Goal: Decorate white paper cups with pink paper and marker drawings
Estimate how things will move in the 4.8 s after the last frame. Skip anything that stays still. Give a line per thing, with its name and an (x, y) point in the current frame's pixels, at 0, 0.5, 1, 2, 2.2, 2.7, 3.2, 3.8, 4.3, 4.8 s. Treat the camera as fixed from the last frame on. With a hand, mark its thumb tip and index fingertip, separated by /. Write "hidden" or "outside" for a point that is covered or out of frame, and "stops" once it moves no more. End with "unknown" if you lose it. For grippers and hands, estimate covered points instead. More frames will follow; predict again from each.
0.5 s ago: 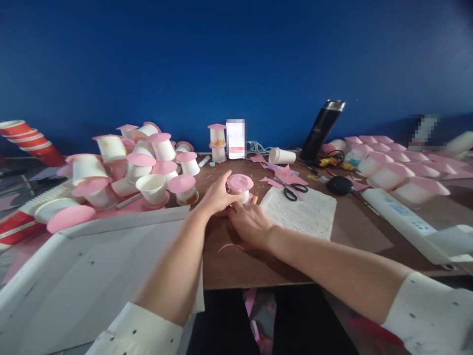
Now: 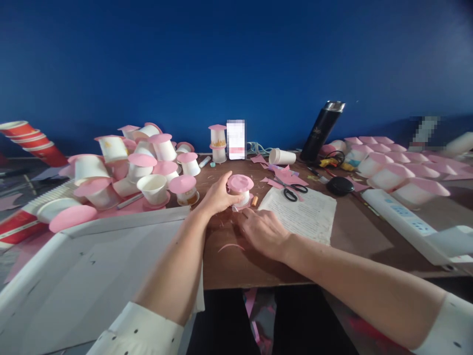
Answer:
white cup with pink paper top: (240, 189) (240, 189) (223, 168) (222, 177) (223, 177) (223, 178) (223, 178) (223, 178) (223, 177) (223, 170)
white marker with orange end: (239, 212) (248, 215) (285, 187) (244, 201) (244, 201) (244, 203) (243, 203) (242, 205) (242, 207) (263, 185)
left hand: (243, 197)/(232, 171) (242, 198)/(232, 171) (229, 175)/(208, 154) (226, 183)/(210, 165) (226, 183)/(210, 165) (226, 184)/(209, 166) (226, 184)/(210, 166) (226, 184)/(210, 165) (226, 184)/(210, 165) (227, 177)/(209, 158)
right hand: (244, 224)/(239, 221) (255, 224)/(247, 219) (280, 188)/(272, 180) (238, 200)/(233, 195) (239, 200)/(233, 196) (238, 201)/(232, 197) (237, 202)/(232, 198) (236, 204)/(231, 200) (236, 206)/(231, 202) (260, 185)/(256, 180)

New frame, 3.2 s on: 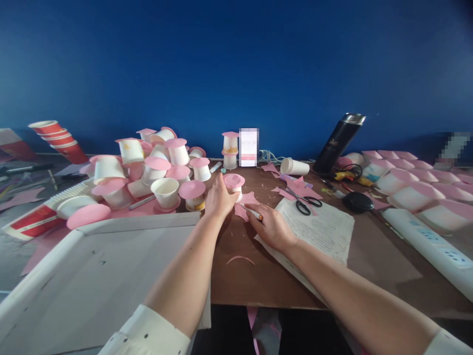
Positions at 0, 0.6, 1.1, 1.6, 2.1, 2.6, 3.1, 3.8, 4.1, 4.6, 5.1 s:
white cup with pink paper top: (234, 185) (234, 186) (234, 185) (235, 178) (238, 182) (237, 183) (219, 179) stops
white marker with orange end: (253, 213) (253, 215) (253, 218) (277, 197) (279, 197) (290, 188) (284, 191) (289, 188) (291, 189) (295, 190) (284, 196)
orange marker cap: (266, 212) (266, 212) (266, 212) (266, 212) (266, 212) (266, 212) (266, 212) (268, 212) (270, 212) (250, 194) (256, 198)
left hand: (237, 192)/(221, 172) (237, 192)/(222, 172) (237, 192)/(222, 172) (238, 185)/(222, 164) (242, 188)/(225, 167) (240, 189)/(224, 169) (226, 187)/(207, 167) (270, 214)/(263, 215) (270, 214)/(266, 216) (250, 197)/(252, 197) (251, 200)/(253, 198)
right hand: (248, 212)/(243, 207) (247, 214)/(241, 209) (247, 216)/(241, 211) (274, 197)/(269, 191) (277, 199)/(272, 191) (285, 195)/(283, 185) (280, 197)/(277, 188) (286, 195)/(284, 185) (289, 195)/(285, 185) (300, 188)/(292, 187) (285, 196)/(279, 196)

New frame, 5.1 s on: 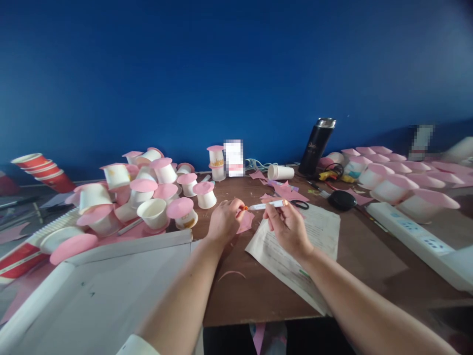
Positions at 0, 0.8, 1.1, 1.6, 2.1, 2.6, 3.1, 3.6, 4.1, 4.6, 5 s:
white marker with orange end: (267, 205) (269, 205) (270, 204) (278, 199) (283, 201) (288, 197) (288, 193) (294, 194) (302, 197) (288, 196) (292, 196)
stack of white paper cups: (277, 172) (277, 172) (277, 172) (277, 172) (277, 172) (277, 170) (257, 180) (250, 178) (242, 177) stops
single white paper cup: hidden hidden hidden hidden hidden hidden (264, 176) (309, 184) (285, 189) (268, 196) (249, 187)
left hand: (240, 210)/(243, 208) (247, 211)/(250, 209) (249, 211)/(249, 211) (247, 211)/(248, 210) (256, 188)/(259, 189) (277, 174)/(276, 176) (257, 189)/(252, 194) unknown
right hand: (267, 205)/(263, 205) (263, 205)/(259, 205) (264, 204)/(260, 206) (269, 197)/(266, 202) (275, 197)/(272, 191) (282, 194)/(281, 187) (281, 187)/(285, 186) (307, 179)/(316, 181) (288, 187)/(295, 181) (266, 202)/(279, 184) (282, 197)/(282, 182)

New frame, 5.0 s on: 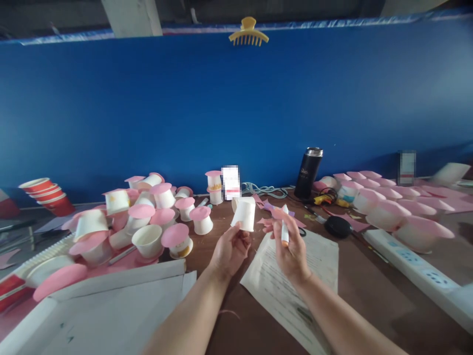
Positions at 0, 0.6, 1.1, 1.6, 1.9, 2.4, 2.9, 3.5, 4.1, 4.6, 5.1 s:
white marker with orange end: (285, 225) (274, 242) (272, 245) (275, 242) (271, 246) stops
left hand: (240, 223)/(240, 225) (245, 223)/(244, 234) (248, 227)/(246, 234) (242, 223)/(242, 231) (245, 224)/(242, 233) (247, 226)/(241, 229) (251, 229)/(245, 233) (254, 229)/(248, 234) (254, 230)/(249, 236) stops
right hand: (275, 225)/(274, 211) (264, 238)/(258, 227) (263, 242)/(254, 229) (266, 240)/(258, 223) (261, 243)/(253, 227) (261, 240)/(252, 226) (261, 239)/(253, 226) (261, 238)/(253, 225) (261, 237)/(253, 226) (261, 237)/(253, 228) (260, 239)/(252, 232)

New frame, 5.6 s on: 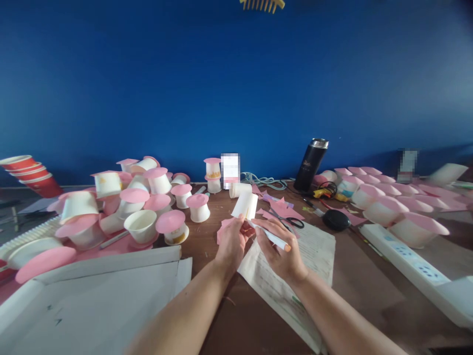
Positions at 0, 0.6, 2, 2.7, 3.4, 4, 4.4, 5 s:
white marker with orange end: (272, 237) (276, 230) stops
left hand: (247, 213)/(244, 220) (245, 215)/(242, 221) (245, 216)/(241, 220) (241, 216)/(239, 217) (238, 215)/(238, 214) stops
right hand: (258, 230)/(250, 223) (266, 223)/(260, 215) stops

